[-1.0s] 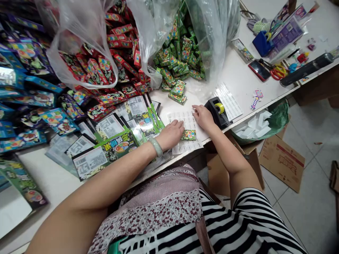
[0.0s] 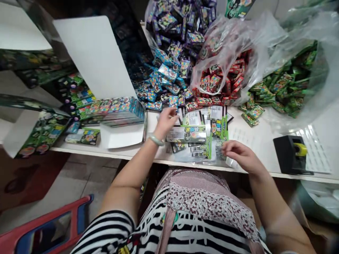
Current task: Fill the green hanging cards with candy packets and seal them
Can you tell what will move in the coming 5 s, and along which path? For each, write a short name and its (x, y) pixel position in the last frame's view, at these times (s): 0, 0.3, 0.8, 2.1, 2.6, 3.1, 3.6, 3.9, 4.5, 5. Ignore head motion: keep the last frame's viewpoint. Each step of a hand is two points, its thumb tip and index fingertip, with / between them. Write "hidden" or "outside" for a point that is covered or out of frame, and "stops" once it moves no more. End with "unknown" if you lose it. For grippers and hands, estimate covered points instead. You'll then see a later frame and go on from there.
green hanging card: (188, 133) (185, 135) (185, 141) (180, 133) (192, 140) (184, 145) (183, 148) (183, 145) (187, 131) (185, 131)
green candy packet: (256, 111) (256, 111) (256, 111) (256, 111) (256, 111) (256, 111) (256, 111) (256, 111) (240, 119) (243, 120)
left hand: (182, 117)/(181, 111) (165, 135)/(164, 134) (185, 148)/(183, 125) (182, 142)/(178, 119) (188, 146)/(192, 123) (187, 151)/(193, 133) (187, 151)/(189, 138) (186, 151)/(193, 134) (186, 142)/(181, 115) (184, 141)/(181, 116)
right hand: (229, 152)/(231, 153) (211, 135)/(214, 125) (201, 138)/(207, 122) (254, 119)/(262, 103) (216, 130)/(220, 129) (190, 138)/(194, 139) (185, 139)/(185, 137) (188, 127)/(183, 113) (238, 126)/(248, 116) (239, 124)/(245, 117)

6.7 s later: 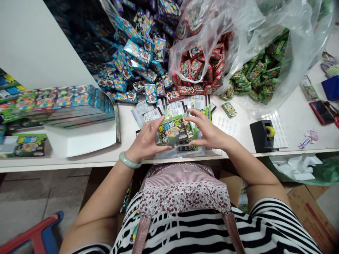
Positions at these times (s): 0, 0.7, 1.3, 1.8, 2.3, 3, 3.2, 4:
green hanging card: (169, 133) (154, 130) (153, 128) (160, 131) (159, 132) (146, 135) (142, 134) (146, 132)
red candy packet: hidden (194, 91) (194, 118) (188, 117) (175, 123) hidden hidden hidden
purple candy packet: hidden hidden hidden hidden (164, 82) (158, 84) (157, 88) (177, 133)
left hand: (171, 148)/(164, 118) (161, 144)/(147, 116) (160, 143)/(146, 114) (164, 146)/(153, 118) (165, 147)/(153, 119) (155, 148)/(139, 122) (151, 147)/(133, 121) (154, 148)/(138, 120)
right hand: (189, 143)/(184, 122) (190, 94)/(188, 91) (190, 127)/(189, 113) (190, 129)/(183, 108) (176, 139)/(171, 117) (159, 89)/(161, 79) (164, 82)/(165, 80) (186, 140)/(171, 127)

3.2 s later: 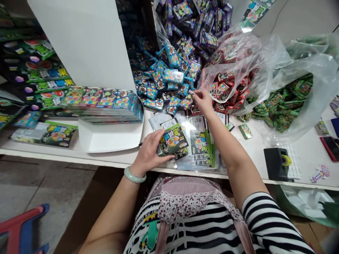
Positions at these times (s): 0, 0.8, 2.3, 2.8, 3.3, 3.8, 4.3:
green hanging card: (169, 142) (173, 141) (175, 147) (170, 142) (185, 146) (190, 140) (195, 164)
purple candy packet: (187, 101) (203, 147) hidden hidden hidden hidden hidden
blue candy packet: hidden (197, 100) (188, 99) (200, 106) (207, 143) hidden hidden
left hand: (173, 155)/(166, 129) (177, 157)/(169, 128) (177, 161)/(172, 135) (173, 156)/(166, 131) (185, 159)/(185, 134) (194, 153)/(184, 129) (187, 150)/(179, 143)
right hand: (193, 96)/(193, 94) (204, 153)/(192, 139) (187, 104)/(193, 98) (200, 113)/(202, 110) (208, 145)/(206, 130) (200, 145)/(202, 133) (204, 149)/(208, 139)

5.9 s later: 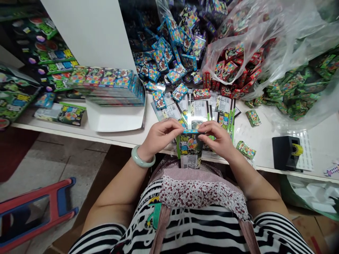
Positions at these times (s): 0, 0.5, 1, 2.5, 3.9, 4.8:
green hanging card: hidden hidden hidden (171, 118) (178, 122) (186, 128)
left hand: (182, 130)/(181, 134) (190, 137)/(195, 134) (188, 134)/(190, 133) (184, 146)/(186, 138) (177, 134)/(175, 122) (182, 121)/(184, 118)
right hand: (199, 137)/(198, 135) (200, 128)/(200, 129) (180, 125)/(185, 126) (190, 128)/(193, 127) (184, 121)/(184, 113) (199, 110)/(200, 106)

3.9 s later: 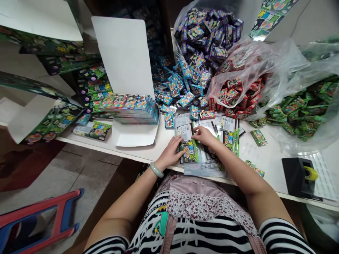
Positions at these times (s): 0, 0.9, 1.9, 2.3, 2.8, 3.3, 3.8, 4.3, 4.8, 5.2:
green hanging card: (186, 139) (193, 145) (198, 139) (196, 151) (196, 165) (197, 166) (195, 168) (197, 166) (189, 162) (191, 161)
left hand: (185, 150)/(184, 139) (189, 139)/(192, 136) (196, 134)/(195, 131) (194, 137)/(188, 122) (188, 143)/(188, 146) (193, 149)/(191, 149) (193, 149)/(190, 151) (195, 152)/(194, 149) (190, 146)/(188, 142) (194, 146)/(191, 141)
right hand: (191, 138)/(192, 131) (205, 130)/(206, 126) (204, 141)/(208, 140) (204, 159)/(206, 147) (207, 149)/(207, 149) (206, 154)/(210, 154) (205, 151)/(207, 153) (205, 152)/(205, 152) (261, 148)/(257, 146) (264, 153)/(262, 150)

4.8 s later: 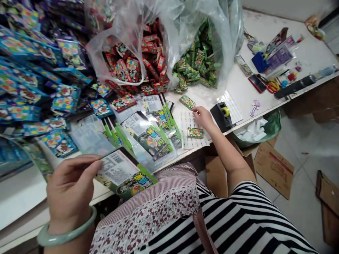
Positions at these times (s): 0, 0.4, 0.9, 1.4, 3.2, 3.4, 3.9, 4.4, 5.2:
green hanging card: (125, 176) (128, 174) (126, 175) (134, 171) hidden (98, 140) (115, 135) (107, 141) (116, 153)
green candy packet: (187, 102) (187, 102) (187, 102) (187, 102) (187, 102) (187, 100) (186, 100) (133, 115) (143, 142)
left hand: (103, 164)/(94, 162) (108, 161)/(99, 159) (107, 162)/(97, 159) (113, 159)/(112, 160) unknown
right hand: (192, 114)/(189, 113) (198, 115)/(196, 113) (198, 117)/(196, 116) (158, 134)/(162, 133) (191, 104)/(192, 104) (192, 102)/(191, 101) (184, 107)/(188, 98) (144, 128)/(126, 107) (151, 149)/(121, 142)

